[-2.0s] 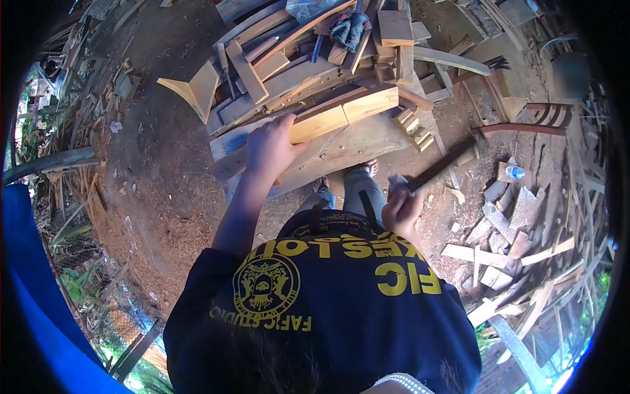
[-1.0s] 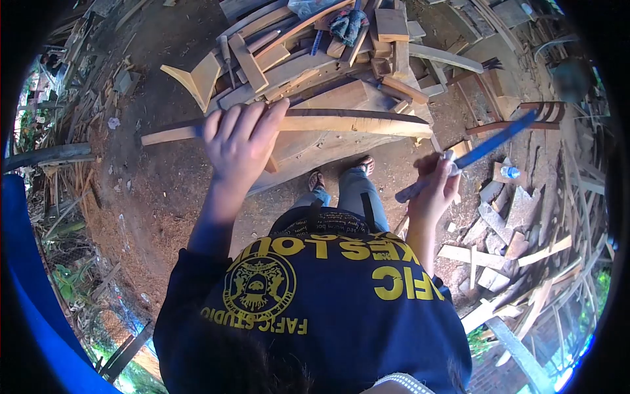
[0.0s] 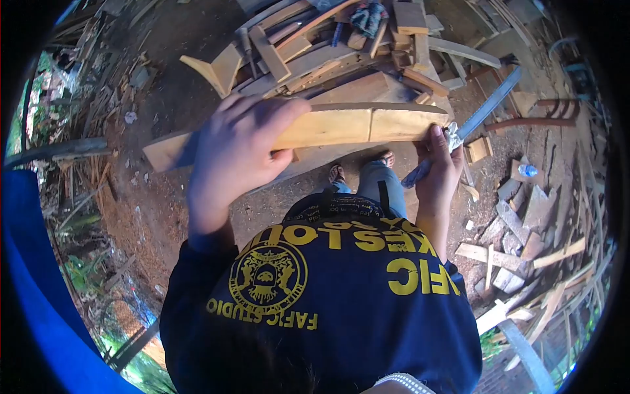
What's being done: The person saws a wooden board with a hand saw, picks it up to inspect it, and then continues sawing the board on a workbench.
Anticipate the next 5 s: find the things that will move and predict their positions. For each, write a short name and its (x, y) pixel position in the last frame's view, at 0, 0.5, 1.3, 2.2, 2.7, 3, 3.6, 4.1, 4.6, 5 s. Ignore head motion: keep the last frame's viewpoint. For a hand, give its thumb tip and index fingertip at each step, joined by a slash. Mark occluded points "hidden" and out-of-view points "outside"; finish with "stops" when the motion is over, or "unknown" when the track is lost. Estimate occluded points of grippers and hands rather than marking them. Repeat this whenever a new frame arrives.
curved light wooden board: (303, 128) (288, 131) (276, 112) (305, 116) (306, 120) (384, 113) (283, 76) (304, 86) (311, 104) (312, 117)
hand saw blade with cloth-wrapped handle: (470, 126) (429, 109) (330, 127) (289, 58) (323, 63) (245, 95) (413, 106) (407, 126) (453, 152) (446, 151)
left hand: (285, 142)/(305, 106) (278, 140)/(291, 107) (328, 116)/(348, 98) (355, 110)/(364, 95) (349, 117)/(348, 116) (365, 107)/(373, 89) (325, 89)/(339, 82) (340, 100)/(356, 96) (363, 123)/(388, 113) (368, 136)/(392, 123)
right hand: (435, 129)/(439, 129) (406, 114)/(404, 108) (353, 145)/(352, 132) (350, 70)/(338, 59) (349, 91)/(347, 77) (301, 100)/(292, 93) (419, 119)/(419, 115) (393, 156)/(397, 151) (430, 143)/(427, 145) (431, 149)/(423, 141)

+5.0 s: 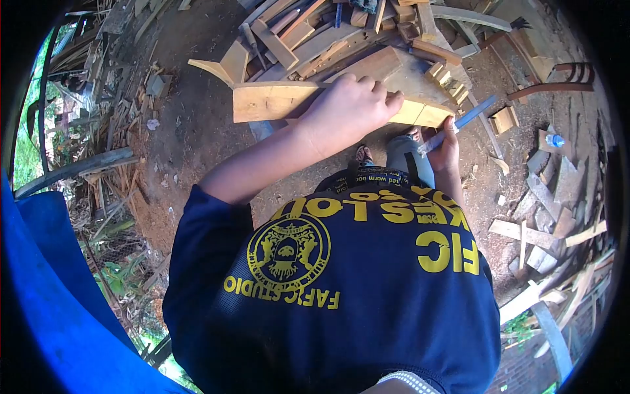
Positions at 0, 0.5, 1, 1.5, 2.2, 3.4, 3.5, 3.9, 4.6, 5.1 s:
curved light wooden board: (317, 98) (347, 105) (352, 101) (359, 99) (367, 103) (388, 114) (382, 114) (376, 119) (380, 96) (373, 64)
hand saw blade with cloth-wrapped handle: (464, 120) (478, 134) (479, 137) (481, 132) (485, 135) (486, 134) (487, 133) (469, 118) (480, 101) (414, 104)
left hand: (370, 110)/(393, 94) (258, 111)/(278, 1) unknown
right hand: (447, 119)/(439, 112) (463, 131)/(456, 126) (465, 127)/(457, 125) (460, 124)/(458, 122) (463, 126)/(457, 122) (461, 126)/(458, 126) (462, 124)/(459, 126) (442, 117)/(441, 117) (459, 104)/(458, 103) (426, 115)/(428, 110)

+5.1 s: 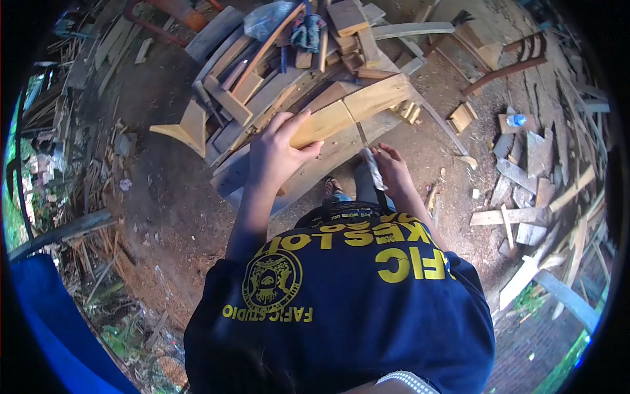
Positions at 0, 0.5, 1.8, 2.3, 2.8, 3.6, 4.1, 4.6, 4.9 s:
curved light wooden board: (315, 126) (259, 134) (297, 131) stops
hand saw blade with cloth-wrapped handle: (364, 143) (347, 147) (363, 164) (319, 121) (324, 134) (319, 125) (321, 128) (323, 130) (314, 119)
left hand: (316, 142)/(307, 114) (252, 151)/(248, 129) (297, 129)/(290, 126) (295, 120)/(287, 130) stops
right hand: (377, 152)/(379, 144) (365, 157)/(362, 148) (369, 176)/(361, 170) (328, 140)/(329, 133) (336, 150)/(336, 147) (329, 142)/(329, 139) (331, 144)/(332, 140) (335, 148)/(335, 144) (324, 137)/(324, 134)

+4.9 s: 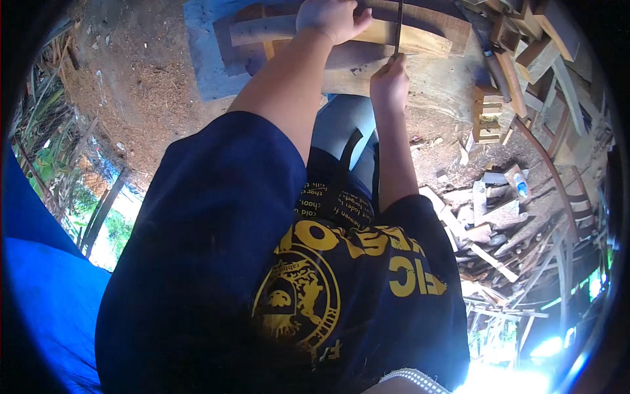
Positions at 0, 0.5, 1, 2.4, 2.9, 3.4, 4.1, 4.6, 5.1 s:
hand saw blade with cloth-wrapped handle: (399, 30) (397, 37) (397, 43) (400, 61) (402, 71) (398, 73) (398, 32) (398, 42) (400, 51)
right hand: (389, 66)/(393, 60) (388, 70)/(388, 68) (387, 78)/(392, 73) (395, 98)/(395, 93) (397, 108)/(398, 102) (391, 105)/(391, 103) (391, 68)/(393, 64) (394, 74)/(394, 74) (396, 87)/(395, 85)

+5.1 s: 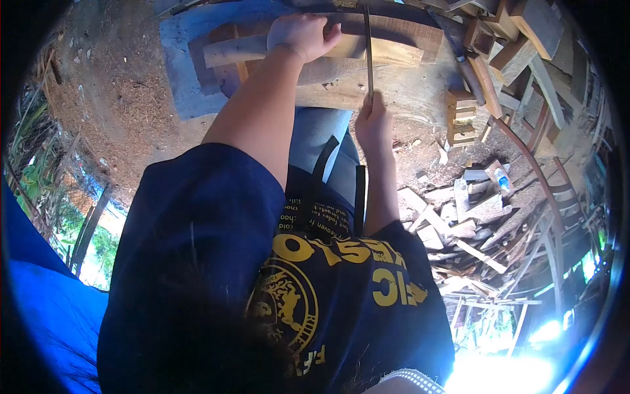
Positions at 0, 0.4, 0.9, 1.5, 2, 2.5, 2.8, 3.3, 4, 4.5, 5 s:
hand saw blade with cloth-wrapped handle: (370, 64) (468, 190) (476, 294) (443, 206) (413, 153) (370, 51) (368, 38) (368, 37) (368, 76) (368, 74) (369, 59)
right hand: (366, 101)/(365, 98) (481, 193)/(474, 198) unknown

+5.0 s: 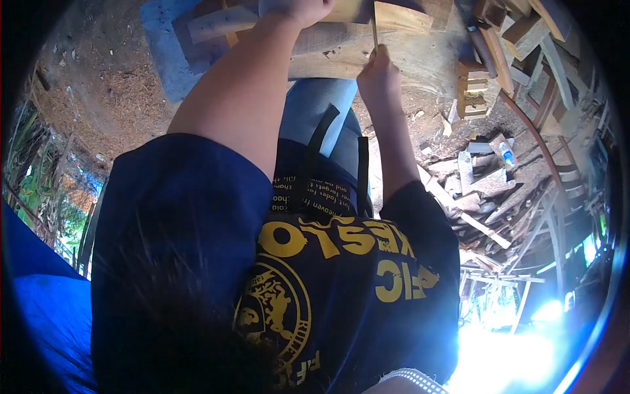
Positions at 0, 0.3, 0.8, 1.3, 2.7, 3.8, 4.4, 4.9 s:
hand saw blade with cloth-wrapped handle: (375, 25) (377, 57) (360, 105) (342, 113) (397, 32) (425, 59) (398, 24) (376, 31)
right hand: (372, 61)/(373, 57) (369, 95)/(371, 90) (358, 124)/(359, 123) (361, 140)/(359, 136) (387, 65)/(387, 66) (397, 89)/(397, 84) (391, 56)/(389, 55) (372, 65)/(373, 69)

